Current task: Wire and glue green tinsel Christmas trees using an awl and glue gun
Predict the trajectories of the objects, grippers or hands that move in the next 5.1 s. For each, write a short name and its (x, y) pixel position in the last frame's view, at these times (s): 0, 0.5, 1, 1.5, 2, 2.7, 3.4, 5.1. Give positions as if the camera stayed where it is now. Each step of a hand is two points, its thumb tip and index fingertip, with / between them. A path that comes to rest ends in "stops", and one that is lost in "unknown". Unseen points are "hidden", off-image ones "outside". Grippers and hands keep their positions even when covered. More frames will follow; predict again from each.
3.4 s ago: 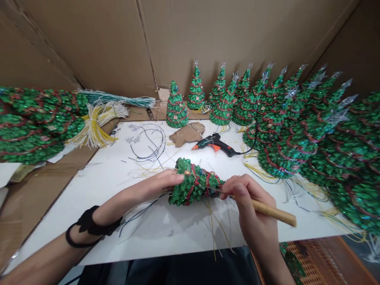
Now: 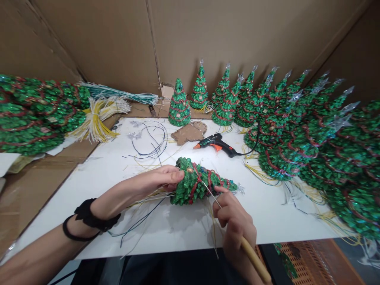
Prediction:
awl with wooden handle: (239, 237) (249, 224) (224, 208) (220, 203) (218, 203) (219, 205) (240, 193) (222, 210)
right hand: (233, 220)/(219, 232) (247, 204)/(232, 223) (214, 184)/(208, 183) (210, 181)/(204, 180) (208, 181)/(204, 184) (215, 181)/(208, 190) (225, 177)/(224, 183) (207, 189)/(205, 191)

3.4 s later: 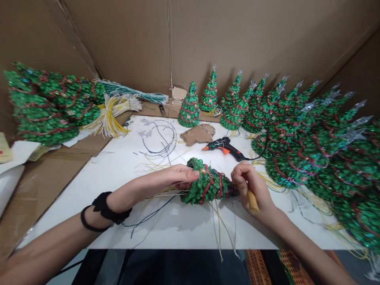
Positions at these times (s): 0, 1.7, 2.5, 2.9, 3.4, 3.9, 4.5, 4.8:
awl with wooden handle: (251, 195) (233, 210) (229, 208) (236, 212) (228, 206) (227, 206) (233, 207) (228, 204)
right hand: (235, 179)/(235, 184) (218, 189)/(216, 190) (219, 189)/(216, 194) (225, 191)/(219, 189) (238, 190)/(222, 195) (237, 189)/(222, 197) (224, 189)/(217, 190) (228, 185)/(218, 190)

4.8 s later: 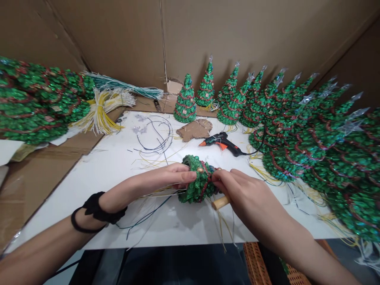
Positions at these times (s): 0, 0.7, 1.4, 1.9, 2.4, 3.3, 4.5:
small green Christmas tree with red garland and loose wires: (201, 180) (200, 181) (201, 180) (206, 180) (212, 176) (212, 178) (211, 180)
awl with wooden handle: (226, 200) (226, 203) (244, 201) (267, 233) (254, 228) (251, 229) (245, 231)
left hand: (202, 176)/(182, 186) (203, 180)/(185, 188) (202, 175)/(184, 186) (194, 178)/(172, 188) unknown
right hand: (225, 181)/(215, 186) (224, 184)/(215, 189) (232, 185)/(226, 182) (245, 211)/(241, 226) (236, 209)/(234, 223) (240, 209)/(229, 223) (227, 211)/(222, 221)

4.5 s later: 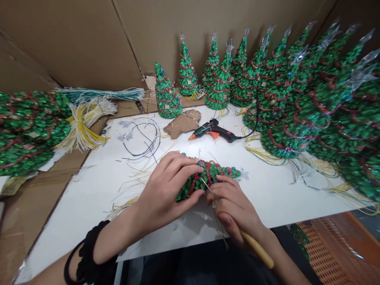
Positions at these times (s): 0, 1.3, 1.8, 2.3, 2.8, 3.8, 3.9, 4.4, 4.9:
small green Christmas tree with red garland and loose wires: (201, 178) (204, 178) (206, 178) (206, 176) (196, 179) (207, 186) (207, 187) (208, 182) (214, 168)
awl with wooden handle: (240, 230) (245, 234) (249, 233) (251, 246) (296, 225) (275, 199) (274, 202) (305, 213) (295, 212)
left hand: (199, 185)/(203, 173) (203, 183)/(201, 186) (201, 171)/(194, 186) (204, 202)/(196, 214) (151, 128)/(150, 120) (190, 200)/(208, 180) (191, 202)/(208, 179) (196, 189)/(203, 170) (199, 174)/(212, 156)
right hand: (219, 211)/(216, 222) (228, 218)/(221, 229) (233, 222)/(224, 230) (245, 250)/(223, 243) (280, 198)/(270, 215) (246, 180)/(266, 196) (245, 182)/(265, 199) (284, 186)/(301, 203) (263, 185)/(281, 206)

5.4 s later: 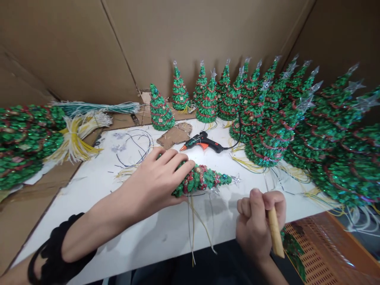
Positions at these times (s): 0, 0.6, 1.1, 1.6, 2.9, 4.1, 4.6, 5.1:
small green Christmas tree with red garland and loose wires: (194, 179) (183, 181) (185, 183) stops
awl with wooden handle: (271, 215) (257, 210) (218, 240) (212, 242) (210, 232) (195, 249) (188, 240) (190, 240)
left hand: (183, 189)/(190, 168) (172, 203)/(181, 156) (174, 209)/(178, 166) (179, 211)/(177, 166) (176, 207)/(174, 172) stops
right hand: (250, 189)/(265, 208) (240, 193)/(251, 211) (206, 222)/(200, 229) (199, 220)/(188, 235) (195, 212)/(195, 234) (178, 223)/(184, 238) (174, 222)/(181, 229) (173, 223)/(181, 229)

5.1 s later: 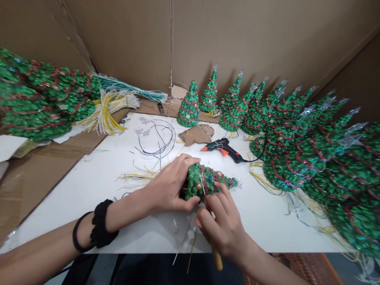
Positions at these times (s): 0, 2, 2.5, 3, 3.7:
awl with wooden handle: (213, 236) outside hidden hidden outside
right hand: (200, 214)/(200, 223) outside unknown

